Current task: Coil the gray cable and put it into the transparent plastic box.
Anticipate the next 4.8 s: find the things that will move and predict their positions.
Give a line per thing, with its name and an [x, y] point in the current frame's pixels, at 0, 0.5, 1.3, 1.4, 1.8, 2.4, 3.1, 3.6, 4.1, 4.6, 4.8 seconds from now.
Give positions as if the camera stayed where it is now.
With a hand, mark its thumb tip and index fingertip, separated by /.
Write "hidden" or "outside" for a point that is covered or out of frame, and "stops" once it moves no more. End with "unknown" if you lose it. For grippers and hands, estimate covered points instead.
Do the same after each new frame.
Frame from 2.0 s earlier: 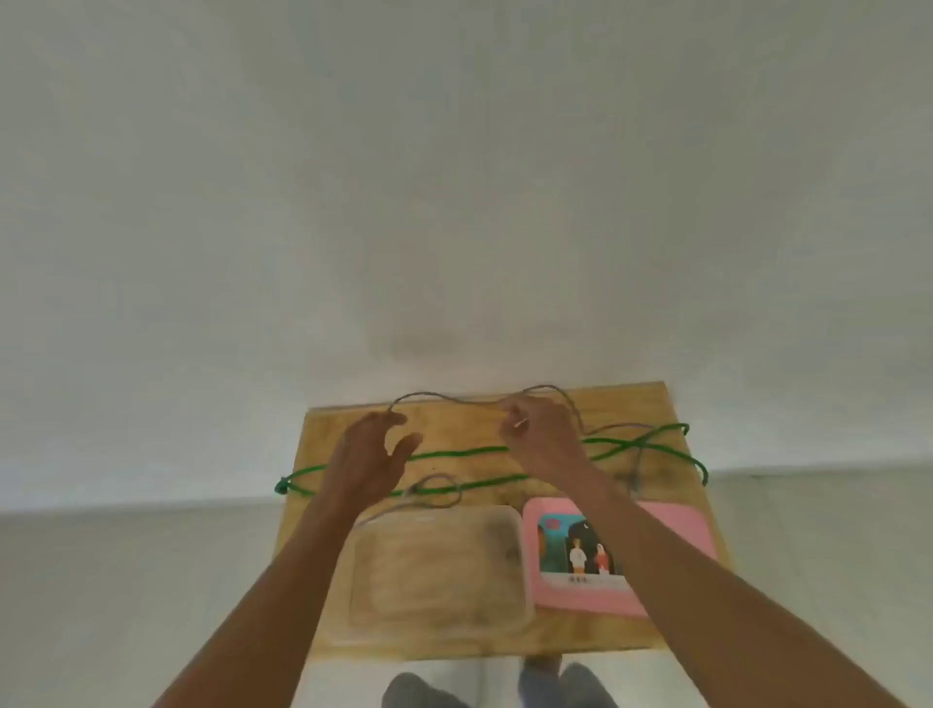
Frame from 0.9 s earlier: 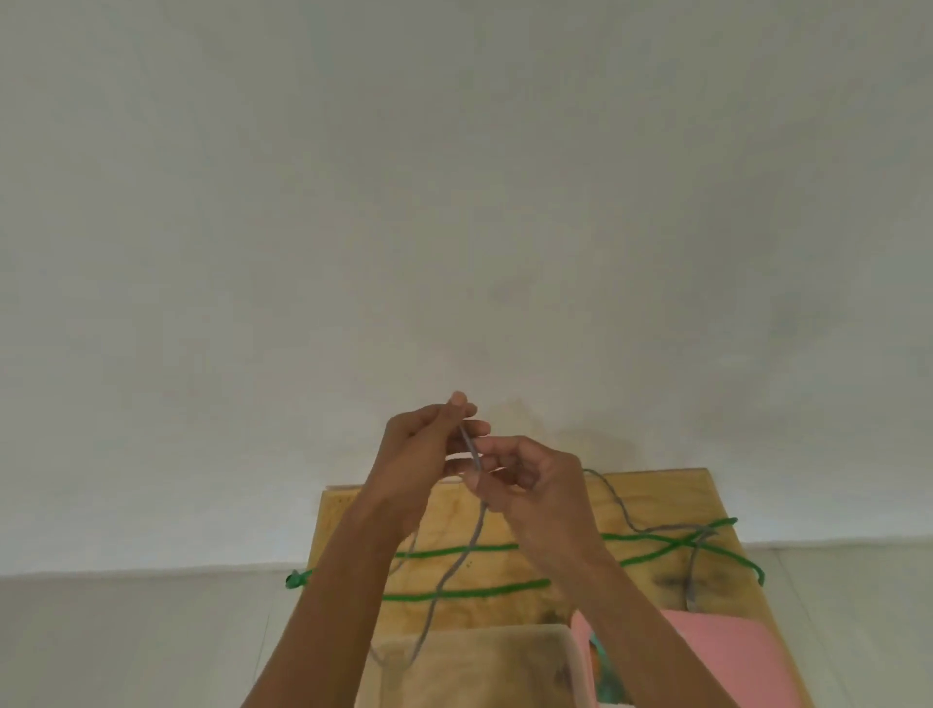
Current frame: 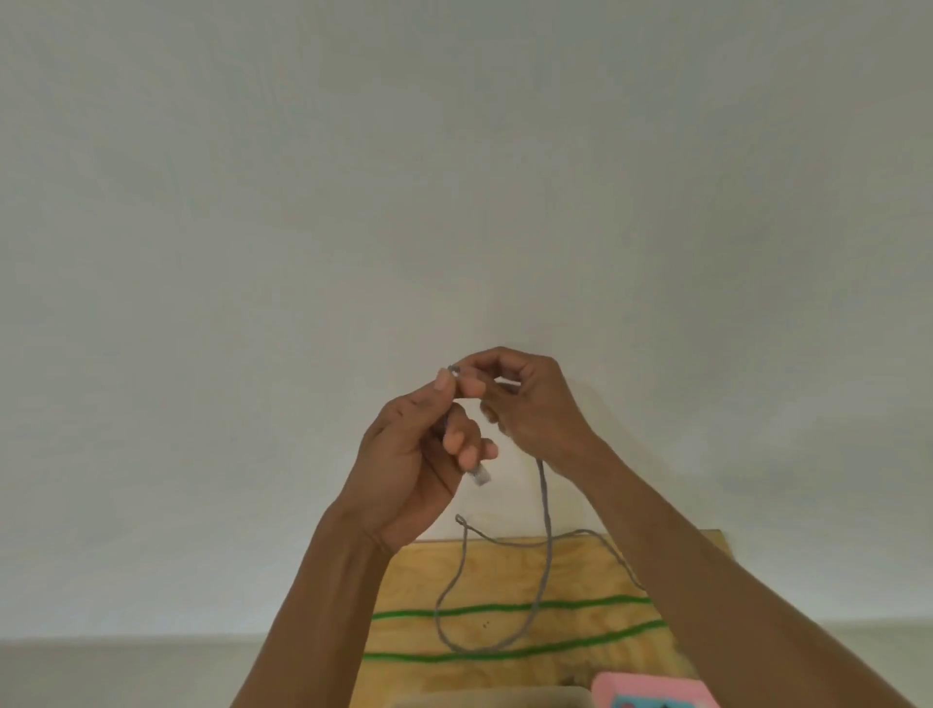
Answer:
gray cable: [503, 642] [566, 587] [532, 571] [535, 572] [614, 559] [559, 534] [503, 484] [499, 500] [494, 427] [498, 397] [471, 428]
left hand: [447, 376]/[490, 391] [451, 356]/[481, 362] [513, 384]/[558, 383] [516, 385]/[564, 384] [453, 364]/[476, 349] [480, 404]/[526, 452] [478, 361]/[522, 376] [467, 345]/[495, 338] [473, 378]/[487, 388] [461, 384]/[461, 395] [441, 373]/[443, 409]
right hand: [464, 372]/[461, 373] [472, 423]/[464, 439] unknown

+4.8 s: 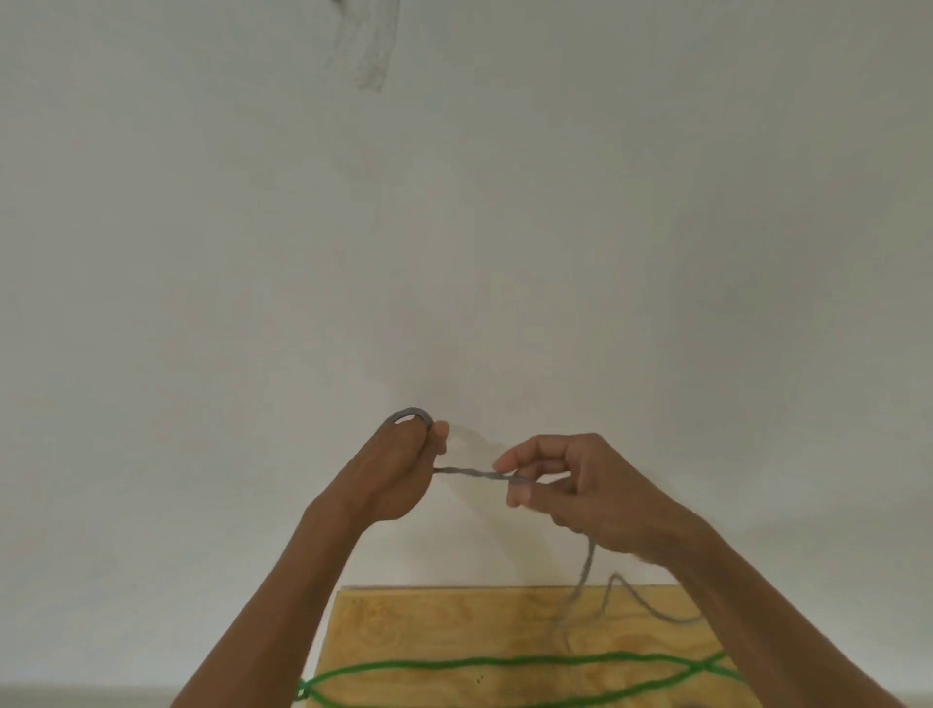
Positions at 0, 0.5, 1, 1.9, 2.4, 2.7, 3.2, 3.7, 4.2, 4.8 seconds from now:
gray cable: [466, 472] [478, 485] [453, 440] [488, 488] [449, 431] [461, 475] [498, 480] [442, 427] [466, 484] [472, 437]
left hand: [440, 419]/[441, 453] [483, 432]/[525, 468] [460, 400]/[483, 394] [485, 423]/[538, 487] [435, 376]/[481, 389] [462, 408]/[507, 458] [492, 422]/[556, 466] [470, 435]/[485, 469] [463, 409]/[521, 482] [463, 379]/[521, 405]
right hand: [514, 488]/[497, 472] [466, 479]/[466, 478] [472, 499]/[455, 502] [493, 431]/[488, 435] [481, 513]/[463, 511] [497, 482]/[484, 485] [487, 464]/[485, 461] [477, 502]/[457, 488] [485, 434]/[488, 423] [466, 487]/[454, 511]

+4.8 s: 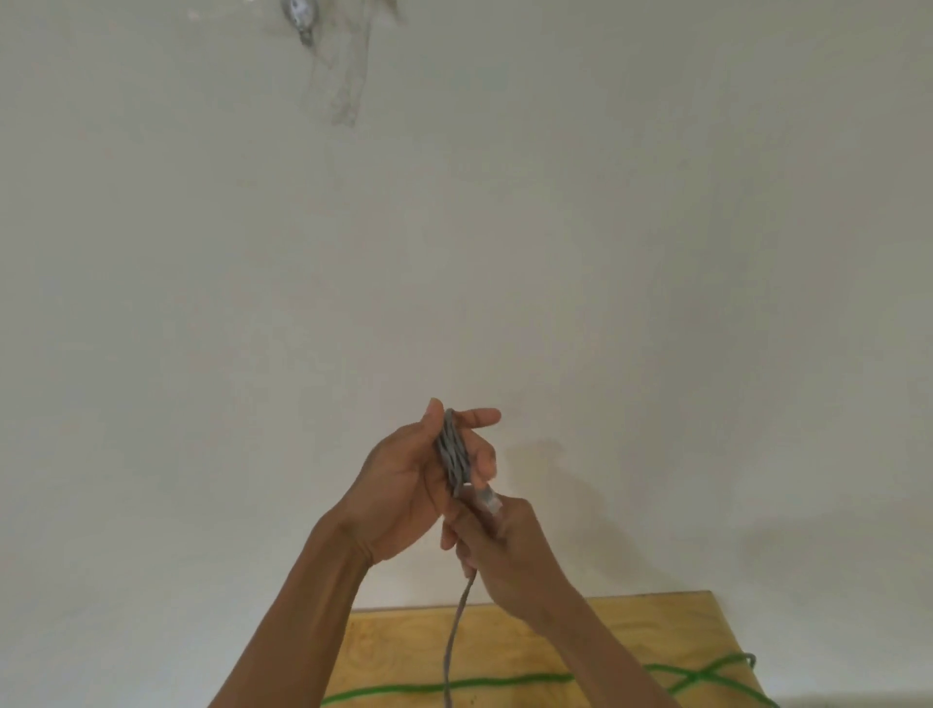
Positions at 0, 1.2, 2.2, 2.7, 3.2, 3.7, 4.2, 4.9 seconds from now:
gray cable: [453, 453] [453, 464] [462, 488] [464, 443] [465, 453] [466, 453] [466, 483] [448, 492]
left hand: [442, 396]/[500, 419] [452, 411]/[500, 435] [439, 427]/[509, 496] [451, 400]/[472, 481] [479, 420]/[467, 476] [464, 400]/[474, 456] [440, 414]/[437, 471] [411, 422]/[407, 481]
right hand: [450, 502]/[438, 527] [449, 492]/[455, 526] [461, 431]/[455, 446] [485, 406]/[467, 428] [485, 409]/[470, 435] [488, 412]/[476, 430] [467, 426]/[460, 443] [456, 457]/[443, 471]

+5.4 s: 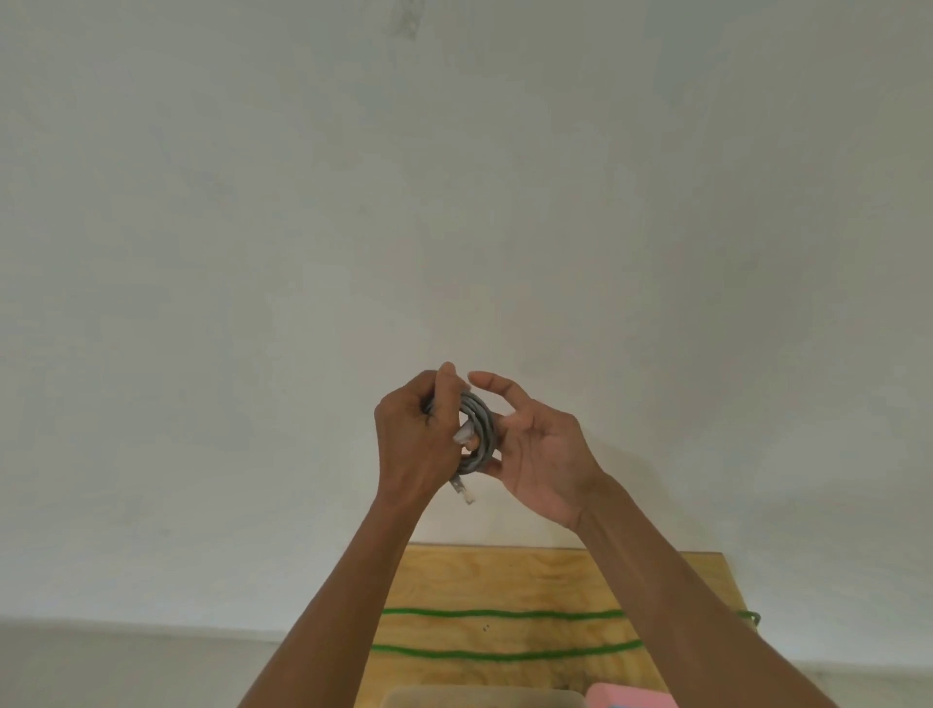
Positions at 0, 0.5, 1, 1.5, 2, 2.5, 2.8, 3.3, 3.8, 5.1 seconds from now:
gray cable: [472, 432] [451, 431] [491, 459] [476, 445] [463, 435] [458, 445] [457, 449] [482, 485] [495, 549] outside
left hand: [444, 363]/[461, 398] [427, 370]/[443, 433] [496, 390]/[467, 451] [457, 383]/[452, 436] [439, 378]/[439, 439] [434, 384]/[424, 435] [432, 387]/[436, 441] [463, 418]/[452, 473] [462, 489]/[484, 543] outside/[385, 700]
right hand: [495, 423]/[462, 384] [455, 454]/[438, 430] [483, 374]/[488, 388] [465, 467]/[462, 401] [462, 444]/[465, 404] [454, 456]/[455, 414] [455, 456]/[450, 424] [510, 457]/[506, 454] [517, 546]/[516, 541] outside

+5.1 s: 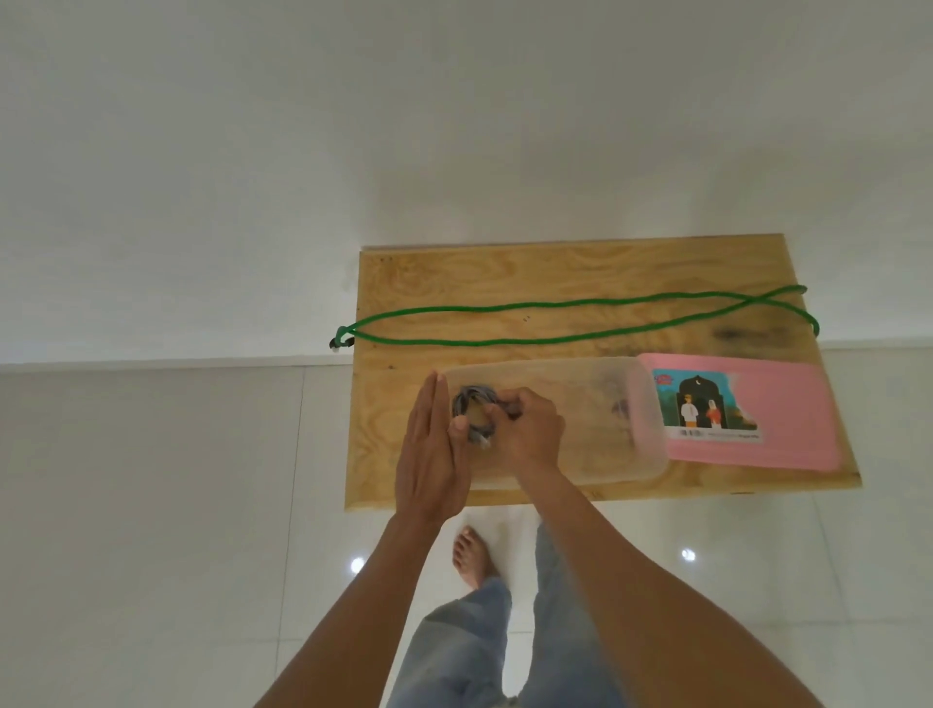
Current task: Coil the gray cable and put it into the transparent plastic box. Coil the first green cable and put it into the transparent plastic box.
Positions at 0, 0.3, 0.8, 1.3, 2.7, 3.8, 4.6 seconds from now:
green cable with black plugs: [569, 304] [569, 304] [569, 304] [569, 304] [557, 311] [427, 33] outside
left hand: [455, 415]/[438, 377] [459, 417]/[441, 376] [458, 416]/[441, 376] [449, 377]/[429, 341] [464, 270]/[467, 264] [221, 4]/[252, 32] outside
right hand: [486, 407]/[491, 402] [477, 407]/[482, 404] [470, 422]/[499, 392] [534, 389]/[552, 359] [629, 280]/[614, 271] [554, 82]/[550, 71] outside

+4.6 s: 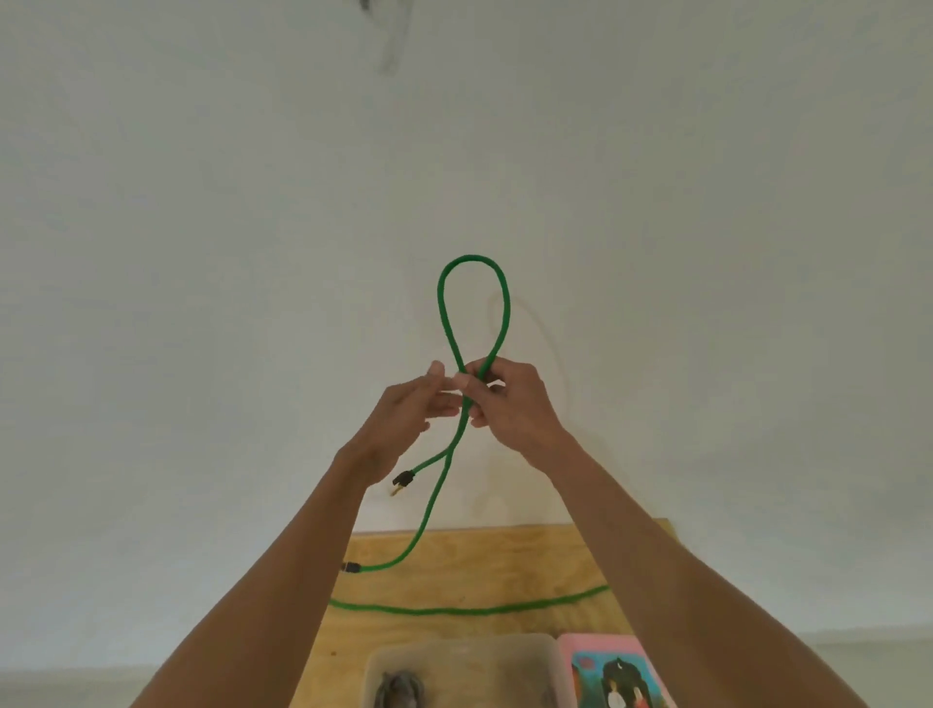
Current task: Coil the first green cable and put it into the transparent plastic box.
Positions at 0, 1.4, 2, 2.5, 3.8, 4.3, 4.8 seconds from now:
green cable with black plugs: [472, 343] [458, 410] [567, 465] [512, 449] [564, 414] [502, 338] [484, 374]
left hand: [442, 363]/[463, 385] [416, 370]/[434, 391] [485, 383]/[504, 408] [490, 320]/[508, 317] [515, 313]/[524, 343] [495, 293]/[519, 291] [457, 296]/[478, 295]
right hand: [458, 378]/[460, 381] [462, 375]/[481, 365] [466, 352]/[464, 347] [470, 387]/[467, 399] [499, 319]/[486, 319] [501, 365]/[501, 392] [495, 393]/[479, 381]

